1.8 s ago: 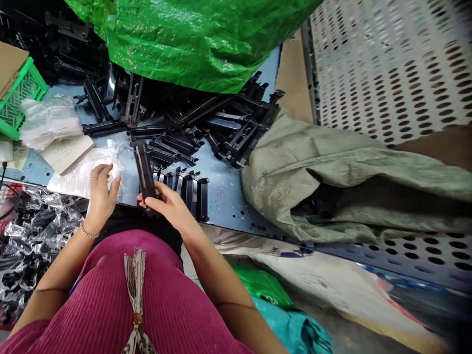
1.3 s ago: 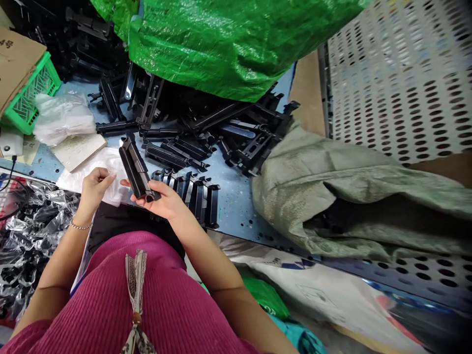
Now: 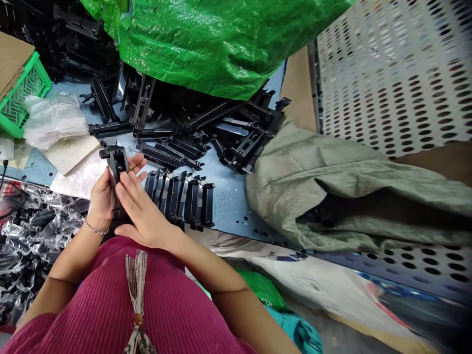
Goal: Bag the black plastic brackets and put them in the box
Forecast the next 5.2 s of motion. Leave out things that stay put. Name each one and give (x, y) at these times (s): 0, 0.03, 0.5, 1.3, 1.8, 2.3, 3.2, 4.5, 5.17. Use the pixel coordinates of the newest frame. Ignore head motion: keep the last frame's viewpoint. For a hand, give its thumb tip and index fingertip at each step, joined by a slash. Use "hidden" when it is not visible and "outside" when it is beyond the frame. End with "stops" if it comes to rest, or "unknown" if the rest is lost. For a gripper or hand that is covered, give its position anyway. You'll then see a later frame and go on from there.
black plastic bracket: (118, 179) (117, 180) (114, 182) (148, 159) (124, 169) (123, 193) hidden hidden hidden
black plastic bracket: (150, 187) (150, 187) (150, 187) (150, 187) (150, 187) (150, 187) (149, 200) (118, 201) (123, 187)
left hand: (106, 163)/(131, 161) (105, 164)/(131, 161) (105, 166)/(130, 164) (109, 181)/(110, 184) (94, 184)/(104, 180) (97, 188)/(99, 162) (33, 225)/(31, 223) (93, 185)/(100, 169) (94, 201)/(105, 184)
right hand: (125, 227)/(118, 179) (125, 231)/(114, 183) (128, 214)/(125, 181) (149, 182)/(142, 173) (133, 182)/(127, 180) (140, 198)/(120, 210) (153, 184)/(142, 184) (129, 210)/(127, 215) (129, 200)/(125, 204)

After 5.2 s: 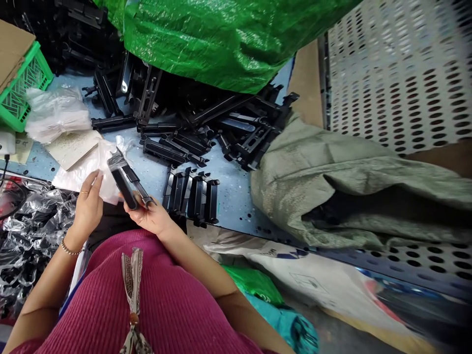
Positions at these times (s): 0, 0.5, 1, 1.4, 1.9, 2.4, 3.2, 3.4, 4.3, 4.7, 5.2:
black plastic bracket: (128, 181) (106, 193) hidden hidden hidden hidden hidden hidden hidden hidden hidden
black plastic bracket: (173, 192) (173, 192) (170, 192) (162, 192) (132, 172) (136, 181) (106, 214) (111, 212) (67, 253) hidden hidden
black plastic bracket: (195, 197) (195, 197) (195, 197) (195, 197) (195, 197) (195, 197) (195, 197) (195, 197) (195, 197) (197, 197) (185, 193)
small clear plastic bag: (111, 171) (107, 186) hidden hidden hidden hidden hidden hidden hidden hidden hidden
small clear plastic bag: hidden hidden hidden (112, 177) (109, 178) (114, 173) (101, 203) (107, 201) (71, 233) hidden hidden
left hand: (98, 195)/(108, 178) (102, 231)/(115, 219) (62, 198)/(61, 203) (111, 179)/(112, 185) (96, 182)/(106, 179) (112, 205)/(127, 190) (95, 231)/(100, 227) (92, 224)/(91, 224) (64, 251)/(68, 245) (89, 214)/(90, 214) (118, 174)/(117, 179)
right hand: (133, 195)/(129, 199) (133, 213)/(120, 212) (175, 198)/(182, 188) (163, 202)/(159, 189) (134, 187)/(136, 185) (131, 190)/(129, 195) (121, 220)/(119, 204) (120, 207)/(124, 199) (102, 267)/(94, 263) (194, 202)/(201, 196) (179, 203)/(177, 191)

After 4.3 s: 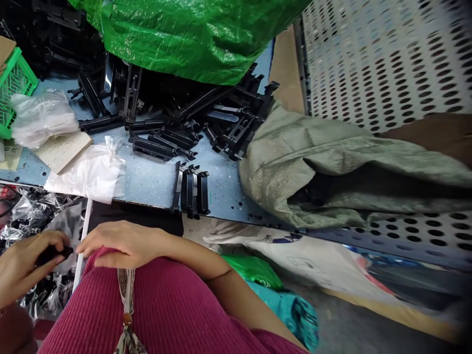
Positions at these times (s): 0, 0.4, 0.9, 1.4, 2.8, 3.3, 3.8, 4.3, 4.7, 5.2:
black plastic bracket: (187, 191) (187, 191) (174, 189) (133, 167) hidden hidden hidden hidden hidden hidden
black plastic bracket: (203, 193) (203, 193) (203, 193) (203, 193) (165, 187) (121, 162) (123, 181) (119, 185) (95, 203) hidden
small clear plastic bag: hidden hidden hidden hidden (103, 167) (100, 178) (105, 178) (115, 172) (110, 184) hidden
left hand: (58, 254)/(62, 247) (85, 217)/(86, 217) (109, 174)/(109, 180) (95, 182)/(105, 174) (119, 178)/(112, 177) (92, 179)/(94, 178) (93, 189)/(102, 180) (101, 204)/(109, 184) (113, 222)/(121, 200) (64, 218)/(62, 215)
right hand: (94, 265)/(86, 262) (185, 196)/(191, 189) (170, 199)/(168, 187) (133, 183)/(135, 181) (170, 198)/(165, 193) (125, 172)/(125, 175) (125, 191)/(118, 194) (125, 190)/(122, 195) (109, 201)/(112, 200) (122, 197)/(119, 195)

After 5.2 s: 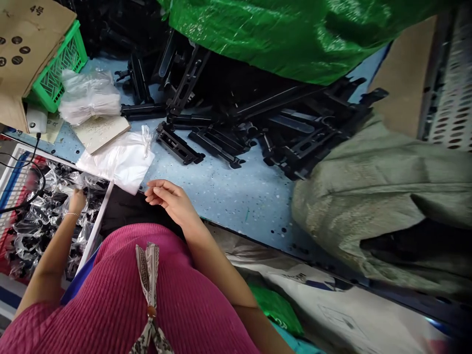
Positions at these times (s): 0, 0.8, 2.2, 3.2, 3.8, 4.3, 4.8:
black plastic bracket: (179, 145) (179, 159) (257, 177) stops
black plastic bracket: (216, 149) (216, 149) (225, 140) (236, 169) stops
black plastic bracket: hidden hidden hidden (182, 128) (194, 149) (183, 148) (172, 147)
right hand: (152, 188)/(148, 185) (194, 160)/(169, 174) (232, 152)/(224, 146) (199, 128)/(191, 121) (212, 127)/(201, 145) (170, 179)/(175, 180) (171, 182)/(169, 191)

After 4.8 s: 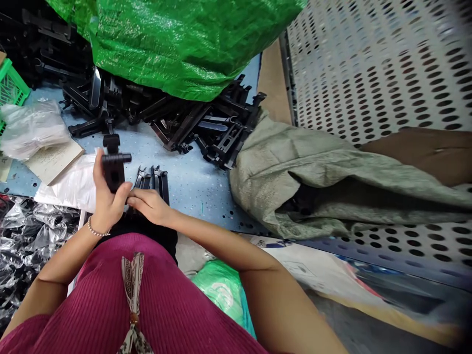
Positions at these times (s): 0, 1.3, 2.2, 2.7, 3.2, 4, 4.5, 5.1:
black plastic bracket: hidden (116, 175) (136, 192) hidden hidden hidden hidden hidden
black plastic bracket: hidden (185, 126) (163, 154) (147, 174) hidden hidden hidden hidden
black plastic bracket: hidden hidden hidden hidden (127, 177) (128, 185) (124, 189) (123, 213)
left hand: (125, 185)/(95, 153) (115, 160)/(128, 166) (137, 187)/(134, 171) (146, 166)/(150, 169) (136, 162)/(136, 170) (135, 181)/(137, 176) (130, 176)/(132, 182) (118, 198)/(123, 209)
right hand: (124, 201)/(127, 208) (127, 182)/(129, 190) unknown

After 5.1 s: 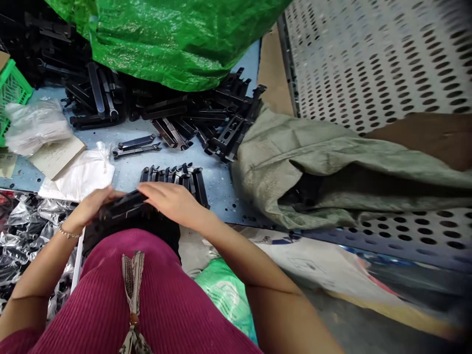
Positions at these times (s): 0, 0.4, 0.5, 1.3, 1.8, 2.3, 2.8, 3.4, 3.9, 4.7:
black plastic bracket: (125, 206) (126, 163) (116, 161) (109, 190) (90, 196) hidden hidden hidden hidden hidden
black plastic bracket: (145, 176) (145, 176) (145, 176) (145, 176) (145, 176) (132, 196) (115, 169) (98, 202) (71, 210) hidden
black plastic bracket: (162, 176) (162, 176) (162, 176) (162, 176) (162, 176) (162, 176) (162, 176) (162, 176) (162, 176) (123, 173)
small clear plastic bag: hidden (95, 182) (94, 185) (85, 184) (89, 191) hidden hidden hidden hidden hidden
small clear plastic bag: hidden hidden hidden hidden hidden (94, 182) (97, 183) (91, 180) (78, 202) hidden
left hand: (120, 191)/(125, 202) (94, 185)/(93, 188) (92, 185)/(90, 183) (74, 203)/(74, 184) (100, 238)/(106, 220) (47, 214)/(47, 215) (96, 185)/(94, 187) (79, 185)/(84, 169) (83, 244)/(93, 230) (99, 187)/(97, 191)
right hand: (146, 197)/(136, 191) (127, 177)/(123, 182) (115, 177)/(113, 184) (113, 204)/(109, 215) (101, 218)/(99, 219) (147, 178)/(136, 178) (119, 183)/(117, 186) (112, 207)/(110, 215) (114, 217)/(103, 214) (130, 183)/(129, 182)

